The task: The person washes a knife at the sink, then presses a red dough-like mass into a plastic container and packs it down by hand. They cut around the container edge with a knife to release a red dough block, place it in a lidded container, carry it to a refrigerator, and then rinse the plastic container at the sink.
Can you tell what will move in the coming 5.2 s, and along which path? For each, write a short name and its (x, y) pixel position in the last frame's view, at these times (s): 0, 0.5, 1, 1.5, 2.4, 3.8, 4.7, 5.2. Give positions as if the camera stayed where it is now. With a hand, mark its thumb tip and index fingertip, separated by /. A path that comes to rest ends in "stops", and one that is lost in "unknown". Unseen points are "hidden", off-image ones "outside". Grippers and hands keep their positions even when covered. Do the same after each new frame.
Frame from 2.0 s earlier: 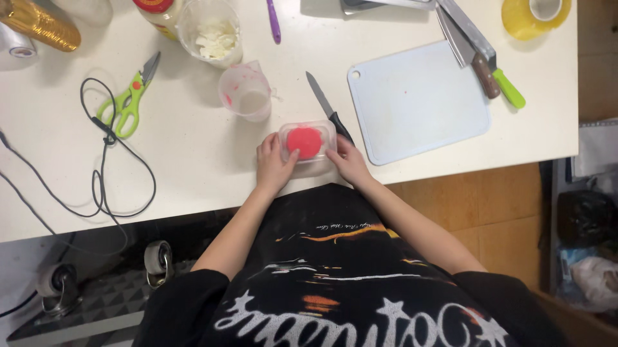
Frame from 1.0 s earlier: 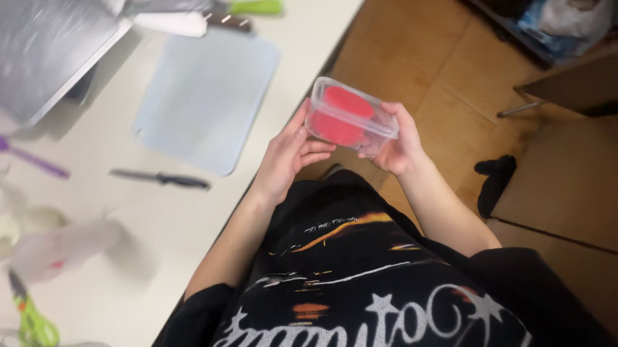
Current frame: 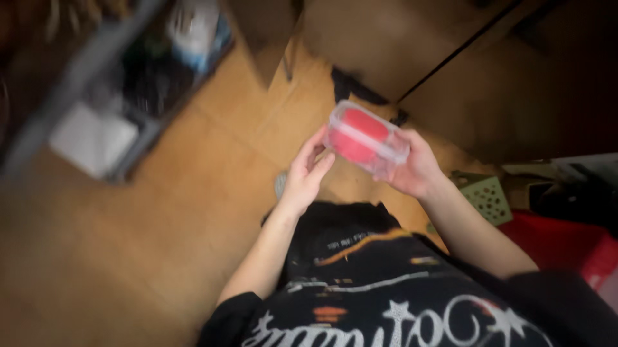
clear lidded container with red dough: (364, 139) (547, 59) (603, 45) (535, 67) outside outside stops
dark refrigerator door: (386, 46) (386, 46) outside outside (181, 40) outside outside outside
left hand: (331, 157)/(325, 129) (466, 25)/(458, 0) outside (433, 42)/(413, 11) (292, 117)/(284, 117) outside (188, 105)/(175, 95) (279, 95)/(266, 82)
right hand: (399, 130)/(369, 130) (507, 107)/(488, 93) (552, 90)/(527, 81) (499, 98)/(478, 92) outside (425, 17)/(422, 5) (357, 93)/(344, 82) (340, 196)/(327, 182)

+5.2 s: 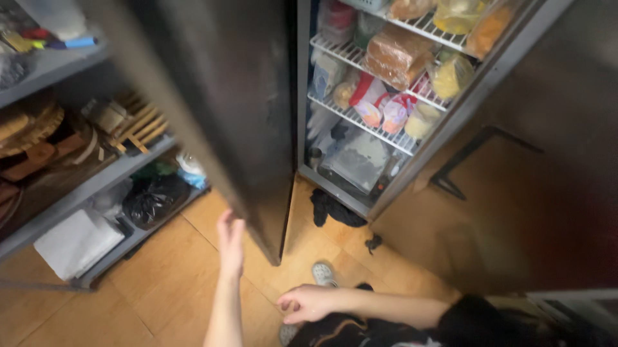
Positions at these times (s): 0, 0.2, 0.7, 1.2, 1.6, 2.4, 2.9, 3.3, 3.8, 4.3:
dark refrigerator door: (227, 106) (303, 172) stops
left hand: (240, 220)/(233, 208) (284, 266)/(279, 250) outside outside outside outside outside outside outside outside
right hand: (289, 322)/(279, 304) (281, 334)/(270, 315) (272, 313)/(258, 310) (145, 317)/(140, 327) outside outside outside outside outside outside

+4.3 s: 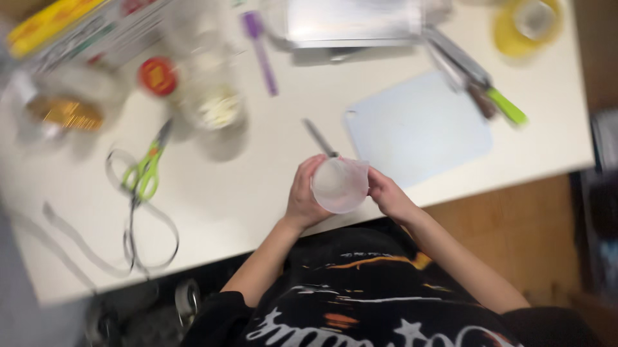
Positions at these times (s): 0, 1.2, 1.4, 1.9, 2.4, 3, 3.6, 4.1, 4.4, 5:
translucent plastic measuring cup: (340, 184) outside outside outside outside outside outside outside outside outside
left hand: (347, 203)/(320, 160) outside outside outside outside outside outside outside outside outside
right hand: (365, 196)/(350, 166) outside outside outside outside outside outside outside outside outside

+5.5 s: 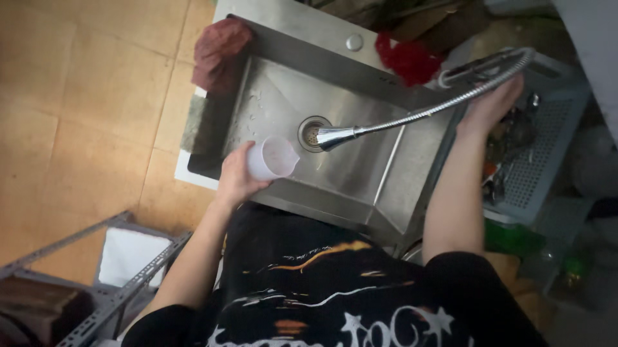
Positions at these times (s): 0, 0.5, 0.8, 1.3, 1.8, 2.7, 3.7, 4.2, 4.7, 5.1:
translucent plastic measuring cup: (271, 159) (284, 147) (298, 149) (297, 147) (291, 144) (302, 144) (304, 156) (290, 150) (276, 147) (276, 156)
left hand: (273, 181)/(254, 140) (281, 170)/(278, 120) (288, 174)/(296, 124) (291, 172)/(296, 126) (289, 161)/(291, 132) (289, 167)/(301, 119) (314, 140)/(311, 119) (281, 121)/(284, 128) (278, 133)/(264, 117) (270, 145)/(256, 132)
right hand: (528, 65)/(532, 53) (481, 89)/(464, 101) (335, 127)/(334, 119) (289, 148)/(295, 140) (314, 136)/(305, 139) (288, 150)/(316, 133) (311, 148)/(312, 154) (304, 141)/(300, 138) (402, 100)/(411, 89) (390, 72)/(398, 53)

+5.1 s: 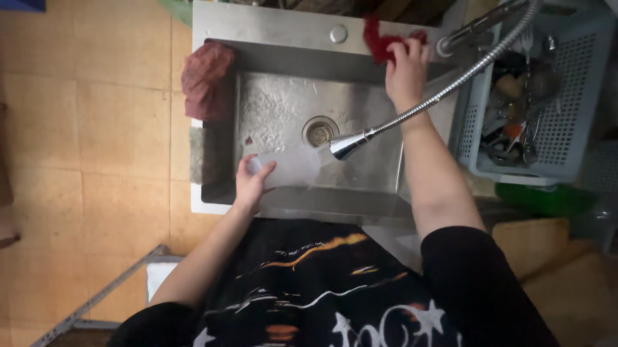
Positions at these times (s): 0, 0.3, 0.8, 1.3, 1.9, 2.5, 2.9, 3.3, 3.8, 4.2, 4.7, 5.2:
translucent plastic measuring cup: (285, 167) (302, 170) (281, 160) (300, 152) (296, 155) (304, 151) (306, 160) (298, 146) (298, 143) (297, 150) (301, 146) (312, 152)
red mesh scrubbing cloth: (388, 44) (339, 174) (297, 162) (289, 149) (279, 148) (289, 142) (292, 147) (296, 154) (301, 162) (284, 143) (301, 166) (301, 147)
left hand: (276, 158)/(260, 148) (288, 153)/(277, 147) (262, 134)/(290, 128) (296, 124)/(315, 129) (288, 129)/(307, 129) (299, 121)/(319, 129) (302, 126)/(320, 134) (290, 119)/(310, 122) (293, 118)/(310, 123) (304, 123)/(314, 131) (299, 120)/(326, 131) (308, 131)/(330, 144)
right hand: (382, 54)/(386, 32) (344, 128)/(314, 140) (278, 139)/(277, 136) (285, 138)/(277, 138) (278, 130)/(266, 135) (279, 129)/(270, 134) (279, 147)/(277, 152) (283, 134)/(275, 137) (299, 132)/(285, 129) (279, 139)/(274, 139) (286, 137)/(280, 139) (289, 132)/(280, 136)

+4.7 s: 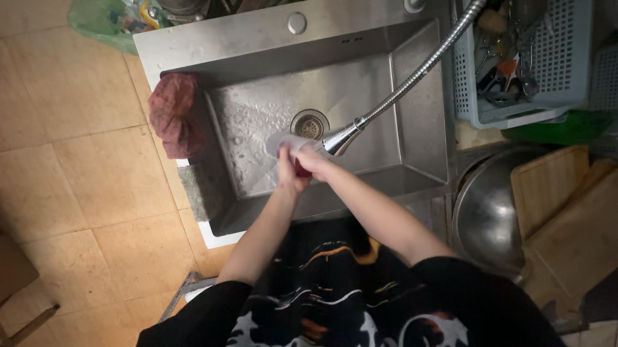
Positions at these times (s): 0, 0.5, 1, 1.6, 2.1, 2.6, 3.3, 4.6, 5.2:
translucent plastic measuring cup: (294, 149) (307, 151) (299, 171) (295, 154) (298, 157) (293, 159) (289, 166) (259, 135) (295, 149)
red mesh scrubbing cloth: (300, 168) (294, 149) (280, 164) (274, 151) (284, 156) (278, 156) (273, 163) (338, 164) (333, 168)
left hand: (283, 125)/(314, 125) (296, 131)/(322, 137) (290, 138)/(314, 140) (282, 126)/(310, 131) (279, 139)/(303, 140) (272, 136)/(302, 131) (268, 138)/(297, 135) (290, 133)/(236, 118) (299, 125)/(290, 127)
right hand: (276, 144)/(271, 147) (277, 138)/(270, 144) (263, 164)/(263, 171) (262, 142)/(264, 148) (302, 128)/(285, 124) (266, 149)/(269, 156) (265, 166)/(265, 172) (315, 134)/(328, 122) (339, 129)/(319, 137)

